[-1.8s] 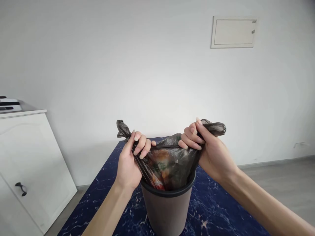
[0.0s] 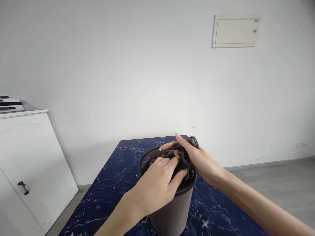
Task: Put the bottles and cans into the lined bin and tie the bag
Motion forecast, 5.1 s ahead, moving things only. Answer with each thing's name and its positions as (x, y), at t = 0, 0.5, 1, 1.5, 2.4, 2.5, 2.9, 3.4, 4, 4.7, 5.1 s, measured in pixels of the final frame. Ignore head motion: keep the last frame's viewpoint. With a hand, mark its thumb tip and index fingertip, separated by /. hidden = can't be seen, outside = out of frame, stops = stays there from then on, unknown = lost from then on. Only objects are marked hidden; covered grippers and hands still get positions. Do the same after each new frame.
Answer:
filled black trash bag: (184, 173) (175, 175) (175, 175) (179, 177) (180, 176) (176, 176) (174, 176) (172, 175) (170, 173) stops
left hand: (186, 168)/(184, 177) (164, 147)/(169, 164) (162, 152)/(168, 170) (169, 159)/(175, 177) (175, 162)/(174, 175) (173, 161)/(174, 170) (170, 155)/(169, 152) (174, 147)/(175, 149) (161, 150)/(156, 159) (154, 143)/(148, 155) (148, 149)/(142, 161)
right hand: (174, 138)/(163, 149) (184, 160)/(181, 138) (189, 153)/(182, 162) (166, 146)/(176, 167) (182, 141)/(173, 155) (181, 146)/(176, 158) (194, 160)/(179, 153) (186, 151)/(182, 160) (200, 171)/(171, 147) (191, 161)/(176, 150) (199, 167)/(178, 152)

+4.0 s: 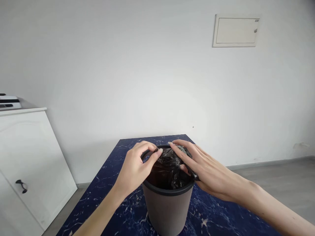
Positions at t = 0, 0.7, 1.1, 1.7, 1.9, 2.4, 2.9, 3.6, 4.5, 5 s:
filled black trash bag: (170, 172) (170, 171) (169, 171) (165, 172) (164, 171) (158, 174) (156, 179) (151, 192) (168, 191) (214, 196)
mauve plastic bin with dark rim: (168, 206) (168, 206) (168, 206) (168, 206) (168, 206) (155, 211) (150, 222) (152, 235) (138, 231) (168, 208)
left hand: (161, 149)/(156, 158) (154, 142)/(148, 155) (148, 148)/(142, 160) (116, 154)/(125, 154) (123, 165)/(124, 169) (126, 179)/(126, 184) (132, 183)/(134, 188) (132, 187)/(144, 184) (134, 178)/(143, 163) (128, 219)/(143, 205)
right hand: (200, 171)/(171, 146) (191, 161)/(177, 149) (199, 167)/(178, 151) (177, 172)/(171, 166) (177, 178)/(174, 170) (172, 160)/(170, 168) (167, 162)/(164, 165) (169, 182)/(161, 186) (197, 154)/(194, 150) unknown

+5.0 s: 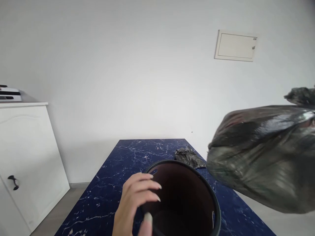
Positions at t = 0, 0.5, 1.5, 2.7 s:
filled black trash bag: (219, 196) (237, 201) (218, 196) (218, 196)
mauve plastic bin with dark rim: (181, 203) (173, 198) (156, 176) (148, 181)
left hand: (148, 210)/(158, 199) (169, 214)/(166, 213) (155, 172)/(154, 170) (125, 181)/(124, 180)

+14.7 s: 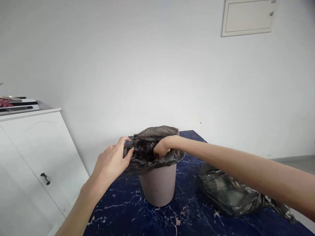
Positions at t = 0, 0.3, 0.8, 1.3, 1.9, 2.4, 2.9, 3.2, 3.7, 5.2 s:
mauve plastic bin with dark rim: (158, 183) (158, 183) (158, 183) (158, 183) (158, 183) (158, 183) (158, 183) (160, 181) (176, 149) (205, 149)
empty black bin liner: (150, 149) (149, 151) (156, 154) (159, 153) (159, 152) (157, 156) (156, 156) (157, 154) (183, 129) (209, 134)
left hand: (132, 147)/(129, 142) (129, 154)/(123, 147) (132, 162)/(127, 154) (135, 140)/(131, 131) (139, 130)/(138, 137) (138, 146)/(137, 144) (136, 153)/(140, 147) (134, 164)/(137, 160) (135, 169)/(142, 174) (142, 175)/(143, 180)

